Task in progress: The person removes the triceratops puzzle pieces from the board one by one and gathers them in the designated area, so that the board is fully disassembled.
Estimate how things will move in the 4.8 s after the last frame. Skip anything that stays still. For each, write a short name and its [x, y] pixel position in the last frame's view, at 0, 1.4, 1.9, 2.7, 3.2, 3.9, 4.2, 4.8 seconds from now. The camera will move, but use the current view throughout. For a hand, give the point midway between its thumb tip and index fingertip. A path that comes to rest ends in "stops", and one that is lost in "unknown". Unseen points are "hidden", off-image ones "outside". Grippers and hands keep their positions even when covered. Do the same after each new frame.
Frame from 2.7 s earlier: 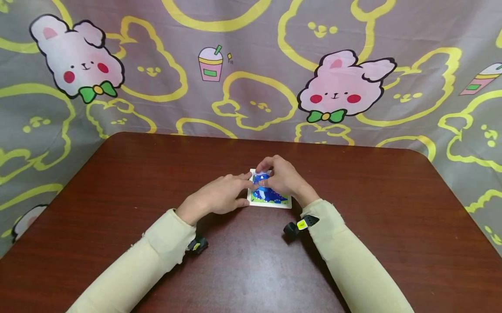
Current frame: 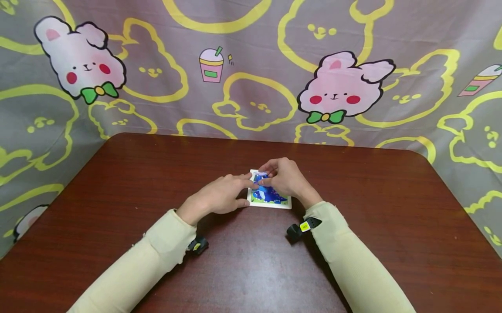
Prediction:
blue and white corner puzzle piece: [260, 177] [264, 172] [264, 169] [270, 163] [295, 161] [305, 167] [304, 171] [305, 173]
left hand: [255, 197] [255, 196] [264, 195] [267, 195] unknown
right hand: [259, 178] [261, 172] [264, 168] [271, 162] [296, 161] [307, 167] [308, 170] [307, 173]

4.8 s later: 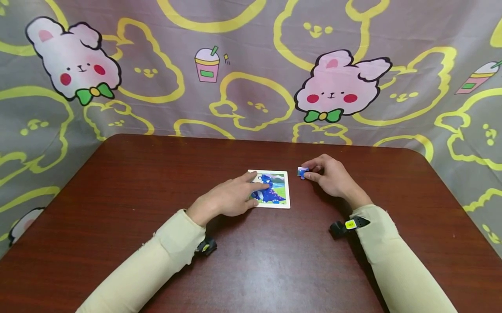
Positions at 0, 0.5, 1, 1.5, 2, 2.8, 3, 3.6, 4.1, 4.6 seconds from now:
right hand: [304, 172] [305, 172] [306, 172] [306, 172] [306, 172] [306, 172] [305, 171] [294, 161] [275, 168] [270, 178]

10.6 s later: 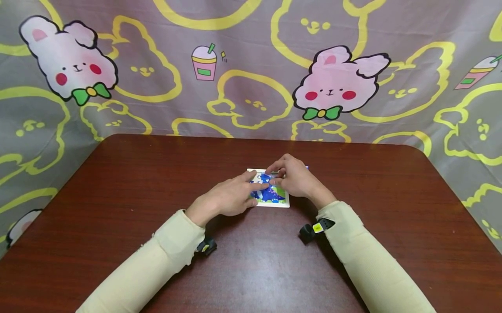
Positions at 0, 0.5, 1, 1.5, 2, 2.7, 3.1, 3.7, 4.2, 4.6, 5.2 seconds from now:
blue edge puzzle piece: [267, 177] [268, 176] [267, 175] [268, 173] [292, 156] [320, 168] stops
right hand: [268, 179] [269, 177] [268, 176] [270, 172] [296, 158] [324, 167] [323, 170] [322, 169] stops

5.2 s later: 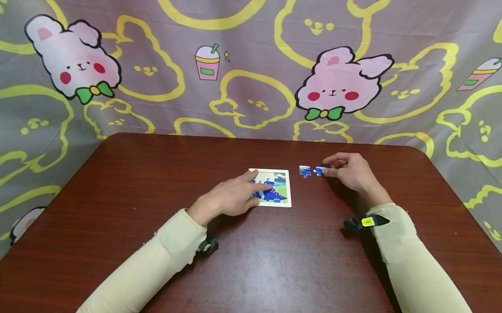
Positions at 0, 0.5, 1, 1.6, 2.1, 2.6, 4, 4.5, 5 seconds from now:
right hand: [323, 167] [286, 174] [281, 178] stops

